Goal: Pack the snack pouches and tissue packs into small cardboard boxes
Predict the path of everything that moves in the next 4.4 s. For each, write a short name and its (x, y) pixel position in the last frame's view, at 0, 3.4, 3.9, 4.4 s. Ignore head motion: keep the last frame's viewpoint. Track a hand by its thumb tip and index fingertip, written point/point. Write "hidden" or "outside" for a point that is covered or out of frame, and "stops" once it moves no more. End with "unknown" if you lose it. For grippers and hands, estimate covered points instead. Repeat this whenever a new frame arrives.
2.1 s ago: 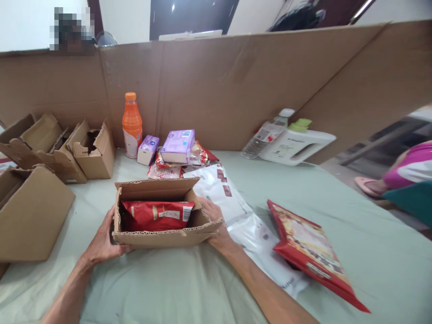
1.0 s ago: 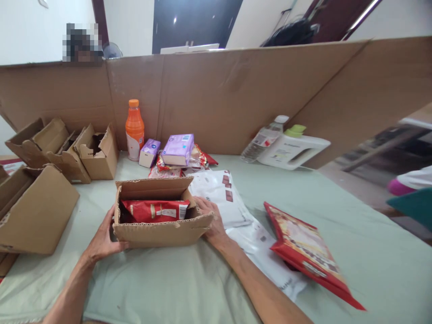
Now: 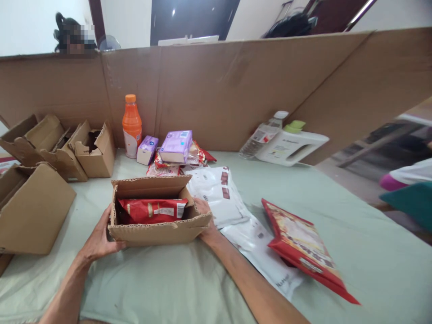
taped cardboard box: (157, 213) (141, 221) (163, 219) (170, 226)
white Super Meal pouch: (221, 202) (236, 225) (244, 238) (198, 174)
left hand: (129, 243)/(118, 199) (107, 244)/(107, 213) (116, 243)/(108, 202) (125, 240)/(143, 237)

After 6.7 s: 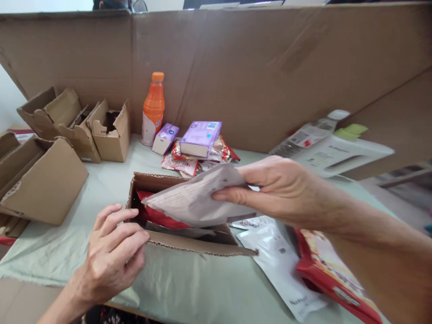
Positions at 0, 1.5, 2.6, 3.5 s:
taped cardboard box: (182, 229) (184, 236) (167, 213) (173, 215)
white Super Meal pouch: hidden (208, 205) (172, 212) (172, 212)
left hand: (136, 235)/(150, 240) (139, 239)/(151, 244) (137, 226)/(148, 233) (137, 234)/(150, 240)
right hand: (205, 195)/(215, 207) (236, 210)/(255, 226) (235, 212)/(213, 206) (266, 247)/(265, 235)

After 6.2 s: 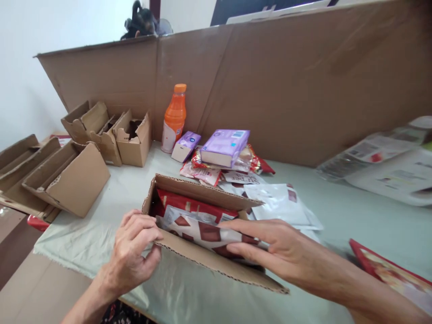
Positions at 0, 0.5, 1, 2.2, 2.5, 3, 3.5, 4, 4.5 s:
taped cardboard box: (203, 241) (200, 240) (200, 240) (199, 240) (199, 240) (198, 239) (201, 240) (199, 226) (204, 217)
white Super Meal pouch: (209, 237) (187, 228) (182, 226) (175, 223) (177, 224) (172, 224) (196, 236) (210, 238) (210, 238)
left hand: (151, 238)/(162, 241) (148, 238)/(162, 239) (148, 238)/(162, 230) (148, 238)/(163, 235) (148, 237)/(163, 235) (148, 237)/(163, 236) (149, 236)/(163, 235) (140, 227)/(148, 223) (151, 218)/(151, 204)
right hand: (222, 237)/(212, 242) (204, 231)/(211, 244) (200, 230)/(200, 239) (184, 234)/(170, 229) (184, 222)/(170, 218) (173, 217)/(160, 210) (166, 208)/(155, 200) (219, 219)/(200, 208) (250, 215)/(235, 203)

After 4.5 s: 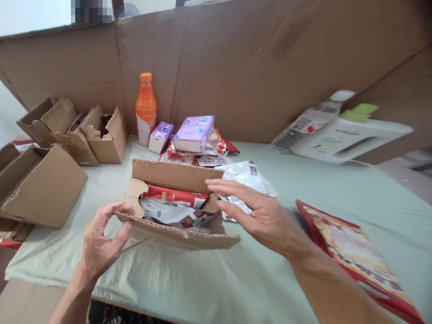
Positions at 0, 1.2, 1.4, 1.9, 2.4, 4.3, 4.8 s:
taped cardboard box: (177, 209) (175, 213) (172, 217) (172, 214) (170, 215) (179, 230) (186, 232)
left hand: (127, 219)/(125, 205) (128, 226)/(130, 217) (126, 229)/(129, 220) (129, 217)/(132, 203) (136, 237)/(130, 205) unknown
right hand: (216, 199)/(203, 190) (225, 201)/(222, 182) (215, 194)/(206, 180) (209, 218)/(199, 208) (201, 244)/(198, 208) (216, 270)/(207, 211) (226, 277)/(215, 212)

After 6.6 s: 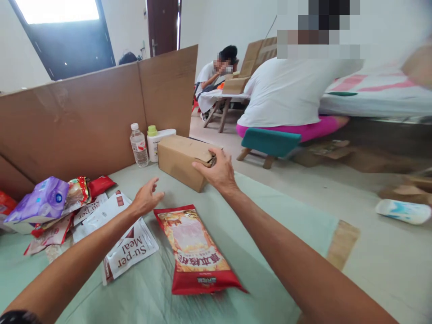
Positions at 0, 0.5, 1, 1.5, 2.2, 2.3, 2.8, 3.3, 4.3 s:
taped cardboard box: (186, 160) (162, 192) stops
red and cream snack bag: (192, 248) (178, 267) (116, 305) (115, 306) (113, 309) (112, 311) (117, 314) outside outside
left hand: (162, 194)/(158, 180) outside outside outside unknown
right hand: (192, 164)/(206, 150) (172, 252)/(175, 232) (116, 288)/(127, 261) unknown

